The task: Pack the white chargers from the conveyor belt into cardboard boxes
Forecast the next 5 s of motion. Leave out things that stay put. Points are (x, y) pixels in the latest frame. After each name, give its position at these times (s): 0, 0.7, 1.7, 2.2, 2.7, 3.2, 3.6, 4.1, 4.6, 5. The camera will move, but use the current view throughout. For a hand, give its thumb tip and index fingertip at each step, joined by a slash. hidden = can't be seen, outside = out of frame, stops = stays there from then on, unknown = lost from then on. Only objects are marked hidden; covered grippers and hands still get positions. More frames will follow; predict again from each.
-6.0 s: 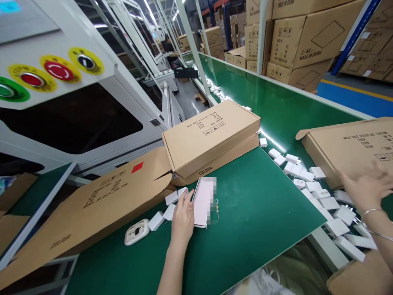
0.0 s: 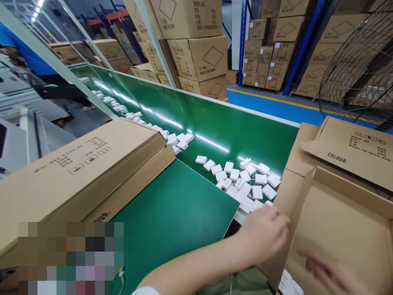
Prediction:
pair of white chargers: hidden (277, 167) (293, 194) (317, 239) (336, 290) outside outside outside outside outside
pair of white chargers: hidden (243, 177) (240, 172) (242, 178) (292, 244) (315, 268) outside outside (299, 281) (299, 281)
left hand: (281, 228)/(279, 222) (241, 185)/(244, 181) (249, 186)/(250, 179) (249, 189)/(250, 177) (305, 227)/(314, 231) (332, 251)/(329, 251) outside outside/(309, 294) (278, 206)/(284, 203) (255, 164)/(252, 160)
right hand: (309, 248)/(298, 242) (272, 170)/(273, 158) (292, 199)/(288, 188) (319, 250)/(313, 228) outside/(330, 263) outside outside outside (311, 200)/(303, 202) (276, 165)/(279, 164)

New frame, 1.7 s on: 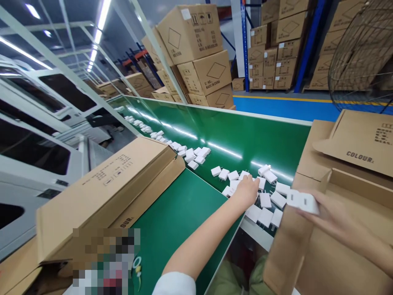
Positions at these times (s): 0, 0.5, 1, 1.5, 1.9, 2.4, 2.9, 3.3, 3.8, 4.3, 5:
pair of white chargers: (303, 202) (334, 257) outside outside outside outside outside stops
pair of white chargers: (247, 179) (249, 184) (303, 261) (335, 294) outside outside outside stops
pair of white chargers: hidden hidden hidden hidden hidden hidden (283, 171) (285, 166) (283, 170) (281, 170) outside
pair of white chargers: hidden hidden hidden hidden hidden hidden hidden (260, 169) (249, 173) (248, 179) (335, 271)
left hand: (255, 193)/(256, 186) (255, 196)/(257, 183) (308, 240)/(324, 246) (342, 272)/(347, 272) outside outside (284, 215)/(292, 212) (262, 169)/(259, 166) (247, 173)/(253, 168) (245, 178)/(253, 175) outside/(370, 265)
right hand: (299, 207)/(295, 194) (334, 269)/(324, 242) outside/(345, 288) outside outside outside (323, 208)/(315, 211) (285, 169)/(289, 168) (291, 170)/(284, 177) (285, 169)/(283, 172) outside/(354, 271)

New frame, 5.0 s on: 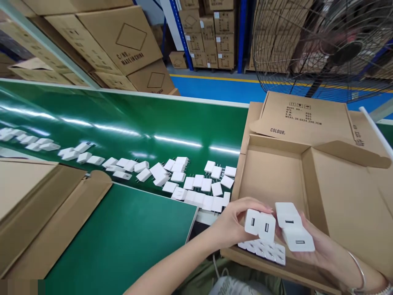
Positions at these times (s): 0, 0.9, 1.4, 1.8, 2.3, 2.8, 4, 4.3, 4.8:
pair of white chargers: (294, 227) (316, 261) (322, 261) (317, 266) stops
pair of white chargers: (260, 224) (293, 259) (299, 262) (297, 259) stops
pair of white chargers: hidden hidden hidden hidden (228, 169) (226, 180) (287, 217) (289, 219) (262, 229)
pair of white chargers: hidden hidden hidden hidden (202, 176) (200, 175) (246, 207) (252, 208) (245, 222)
left hand: (269, 240)/(272, 215) (306, 269)/(303, 254) (327, 278)/(308, 258) (284, 233)/(284, 231) (209, 189)/(209, 179) (202, 181)/(198, 171) (240, 189)/(253, 195) (249, 195)/(254, 196) (253, 217)/(250, 209)
right hand: (293, 211)/(271, 217) (322, 265)/(314, 259) (320, 262)/(315, 255) unknown

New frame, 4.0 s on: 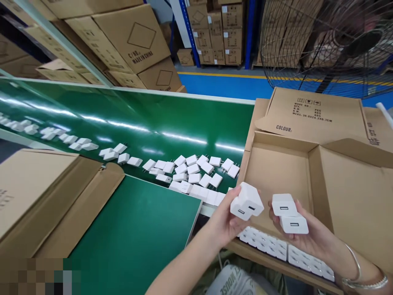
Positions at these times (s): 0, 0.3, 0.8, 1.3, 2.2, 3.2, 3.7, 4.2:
pair of white chargers: (289, 214) (291, 216) (263, 225) stops
pair of white chargers: (247, 202) (253, 203) (246, 217) (244, 215) stops
pair of white chargers: hidden hidden hidden (216, 157) (217, 173) (286, 219) (296, 235) (286, 238)
pair of white chargers: hidden hidden hidden (201, 168) (206, 172) (241, 215) (281, 235) (270, 230)
left hand: (241, 184)/(254, 190) (250, 190)/(256, 192) (254, 212)/(251, 205) (213, 182)/(211, 178) (205, 179)/(203, 171) (247, 226)/(247, 197) (289, 251)/(285, 228) (184, 186)/(182, 184)
right hand: (287, 199)/(268, 204) (292, 207)/(279, 210) (264, 218)/(257, 205) (226, 163)/(222, 164) (224, 180)/(219, 180) (291, 204)/(273, 213) (294, 243)/(288, 228) (225, 189)/(226, 188)

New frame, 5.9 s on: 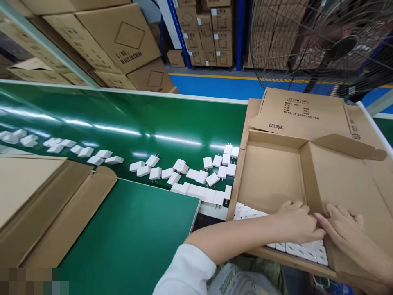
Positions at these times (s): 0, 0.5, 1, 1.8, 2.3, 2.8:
pair of white chargers: (321, 225) (316, 232) (316, 232) (316, 232) (316, 232) hidden
pair of white chargers: hidden (233, 151) (224, 145) (230, 146) (259, 162) (270, 199)
pair of white chargers: hidden hidden (208, 159) (216, 159) (215, 161) (241, 198)
left hand: (330, 236)/(315, 221) (314, 232)/(299, 227) (209, 161)/(205, 160) (208, 165)/(218, 165) (212, 165)/(218, 162) (248, 206)/(248, 188)
right hand: (323, 225)/(312, 218) (257, 158)/(253, 159) (222, 148)/(230, 144) (234, 149)/(230, 146) (264, 156)/(257, 164) (271, 190)/(253, 202)

